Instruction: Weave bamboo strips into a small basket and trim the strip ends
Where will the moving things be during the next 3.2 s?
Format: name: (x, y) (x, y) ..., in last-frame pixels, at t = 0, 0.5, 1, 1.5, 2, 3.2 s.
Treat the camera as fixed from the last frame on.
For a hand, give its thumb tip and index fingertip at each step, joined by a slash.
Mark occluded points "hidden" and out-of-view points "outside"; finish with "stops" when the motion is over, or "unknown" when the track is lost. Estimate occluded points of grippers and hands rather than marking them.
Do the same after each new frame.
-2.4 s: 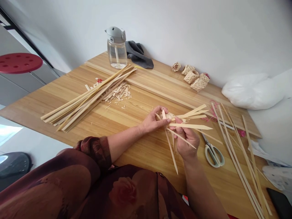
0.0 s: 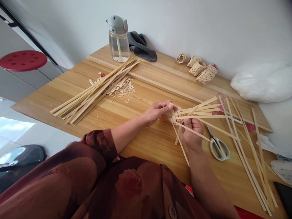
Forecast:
left hand: (175, 104)/(176, 111) (172, 103)/(169, 113) (176, 112)/(174, 102) (175, 112)/(172, 99) (176, 117)/(178, 102) (177, 118)/(172, 108)
right hand: (186, 117)/(180, 121) (182, 117)/(177, 122) (179, 118)/(175, 120) (176, 119)/(171, 120) (178, 121)/(175, 125) (174, 122)/(173, 129)

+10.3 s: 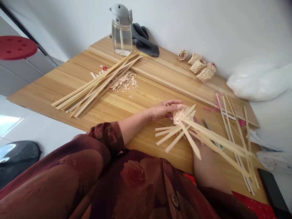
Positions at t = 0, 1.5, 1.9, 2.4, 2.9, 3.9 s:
partly woven bamboo basket with loose strips: (182, 118) (174, 122) stops
left hand: (183, 106)/(184, 104) (180, 116)/(184, 112) (188, 119)/(182, 114) (187, 116)/(182, 112) (185, 115)/(184, 112) (183, 114)/(181, 108)
right hand: (188, 118)/(183, 113) (184, 117)/(185, 122) (181, 119)/(185, 124) (196, 108)/(190, 116) (182, 115)/(184, 122) (184, 113)/(182, 120)

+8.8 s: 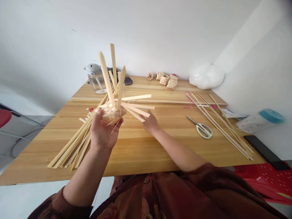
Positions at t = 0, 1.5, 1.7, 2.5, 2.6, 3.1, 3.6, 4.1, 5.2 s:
partly woven bamboo basket with loose strips: (113, 111) (113, 120) (136, 120) (160, 111) (158, 111) (157, 113) (160, 116) (160, 115) (162, 114)
left hand: (104, 109)/(108, 108) (104, 118)/(109, 117) (129, 118)/(131, 113) (158, 109)/(154, 106) (157, 110)/(152, 107) (160, 111)/(155, 108) (165, 116)/(158, 113) (165, 115)/(159, 112) (167, 122)/(158, 112)

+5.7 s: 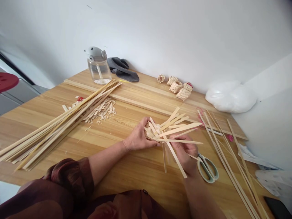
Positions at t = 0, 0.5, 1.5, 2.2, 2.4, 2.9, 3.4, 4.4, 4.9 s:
partly woven bamboo basket with loose strips: (156, 131) (156, 135) (155, 135) (155, 134) (155, 133) (157, 135) (157, 134) (160, 137) (159, 138)
left hand: (162, 145)/(154, 125) (161, 151)/(156, 129) (158, 153)/(156, 129) (158, 150)/(155, 128) (159, 149)/(155, 126) (161, 150)/(157, 127) (160, 147)/(158, 126) (159, 141)/(160, 134) (159, 145)/(153, 136)
right hand: (172, 138)/(172, 140) (176, 144)/(178, 135) (210, 165)/(176, 154) (176, 144)/(170, 142) (176, 141)/(173, 137) (173, 135)/(174, 135) (175, 136)/(170, 135) (166, 138)/(166, 145) (164, 137)/(166, 147)

